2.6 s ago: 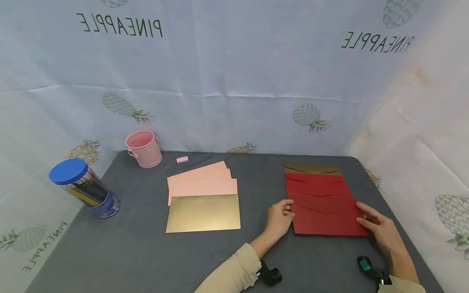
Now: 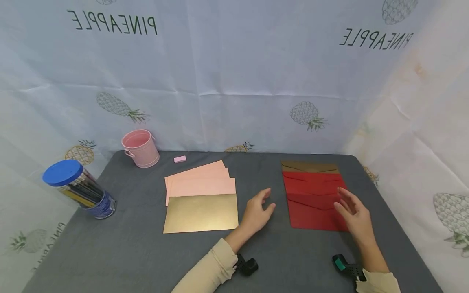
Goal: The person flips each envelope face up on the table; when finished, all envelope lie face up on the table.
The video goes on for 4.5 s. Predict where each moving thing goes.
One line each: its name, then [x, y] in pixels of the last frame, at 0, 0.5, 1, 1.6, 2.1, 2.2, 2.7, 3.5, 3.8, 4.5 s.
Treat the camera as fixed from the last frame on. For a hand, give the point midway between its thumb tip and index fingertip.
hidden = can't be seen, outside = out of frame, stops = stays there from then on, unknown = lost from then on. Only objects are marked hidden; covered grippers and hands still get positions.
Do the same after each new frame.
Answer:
gold envelope: [202, 213] [202, 213] [202, 213] [203, 212] [209, 209] [211, 207] [211, 207] [235, 168] [238, 169] [255, 176]
left hand: [274, 197] [205, 192] [173, 200] [168, 198] [174, 199] [175, 198] [175, 199] [231, 182] [248, 189] [222, 177]
right hand: [340, 199] [270, 208] [240, 212] [238, 208] [244, 203] [245, 202] [246, 201] [264, 176] [249, 187] [276, 173]

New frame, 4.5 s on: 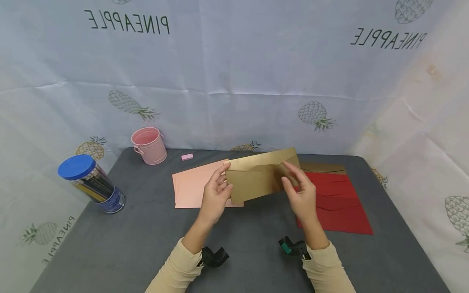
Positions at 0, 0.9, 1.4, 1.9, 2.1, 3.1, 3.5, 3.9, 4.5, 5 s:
gold envelope: [262, 174] [264, 187] [282, 177] [274, 177] [269, 176] [263, 172] [263, 174] [270, 170] stops
pink envelope: [207, 168] [207, 168] [207, 168] [207, 168] [200, 169] [192, 170] stops
left hand: [230, 175] [230, 183] [251, 170] [243, 171] [238, 170] [232, 165] [231, 165] [213, 173] [166, 193] [158, 197]
right hand: [284, 172] [295, 180] [311, 173] [300, 171] [294, 170] [283, 166] [283, 167] [272, 172] [237, 192] [230, 192]

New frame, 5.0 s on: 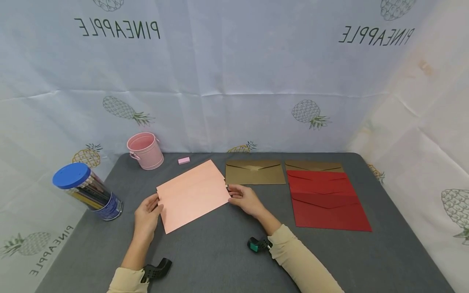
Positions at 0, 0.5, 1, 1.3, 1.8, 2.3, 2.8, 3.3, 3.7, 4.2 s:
pink envelope: [193, 203] [194, 200] [214, 189] [222, 188] [224, 183] [231, 165] [250, 169] [250, 177] [256, 183] [258, 192]
left hand: [155, 201] [156, 199] [177, 185] [185, 183] [187, 181] [245, 170] [232, 170] [223, 177] [224, 181] [226, 188]
right hand: [227, 194] [228, 193] [249, 186] [257, 186] [260, 181] [252, 172] [237, 185] [285, 172] [283, 176] [285, 185]

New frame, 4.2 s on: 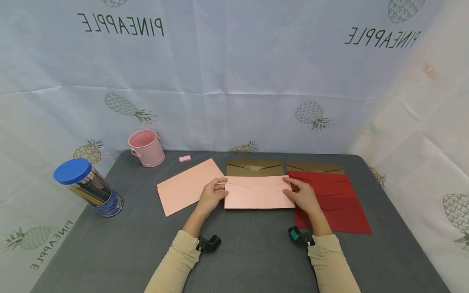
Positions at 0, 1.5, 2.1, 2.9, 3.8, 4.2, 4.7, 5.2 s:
pink envelope: [259, 192] [255, 180] [253, 182] [256, 184] stops
left hand: [227, 187] [227, 179] [221, 178] [157, 184] [153, 189] [149, 189] [146, 182] [159, 181]
right hand: [285, 185] [281, 177] [280, 175] [233, 179] [217, 177] [215, 177] [215, 171] [228, 174]

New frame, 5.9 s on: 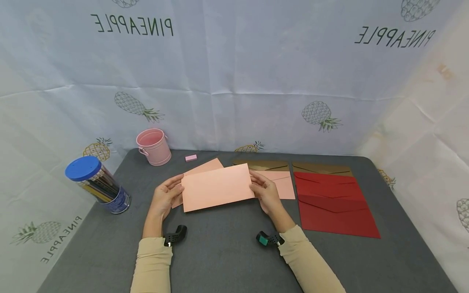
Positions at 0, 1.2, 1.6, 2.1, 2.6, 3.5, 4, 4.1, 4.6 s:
pink envelope: [218, 187] [246, 159] [259, 164] [262, 176] [257, 182] [264, 196] stops
left hand: [181, 181] [237, 167] [233, 167] [229, 173] [226, 178] [233, 189] stops
right hand: [249, 179] [243, 177] [244, 183] [284, 168] [286, 174] [293, 190] stops

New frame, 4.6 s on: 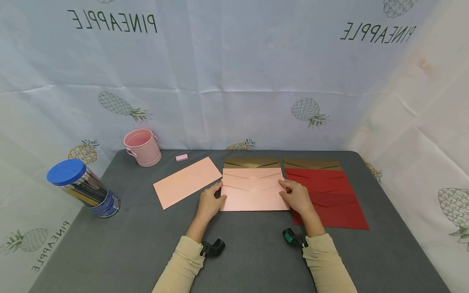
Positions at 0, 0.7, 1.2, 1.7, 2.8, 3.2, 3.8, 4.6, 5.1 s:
pink envelope: [254, 195] [252, 196] [252, 196] [246, 197] [246, 197] [233, 196] [244, 200] stops
pink envelope: [187, 182] [187, 182] [187, 182] [187, 182] [186, 182] [187, 182] [182, 178] [220, 177] [227, 178]
left hand: [223, 189] [223, 191] [223, 192] [211, 182] [148, 186] [152, 186] [144, 184] [184, 175] [192, 177]
right hand: [282, 187] [279, 188] [280, 189] [282, 181] [216, 170] [212, 168] [212, 164] [253, 171] [260, 173]

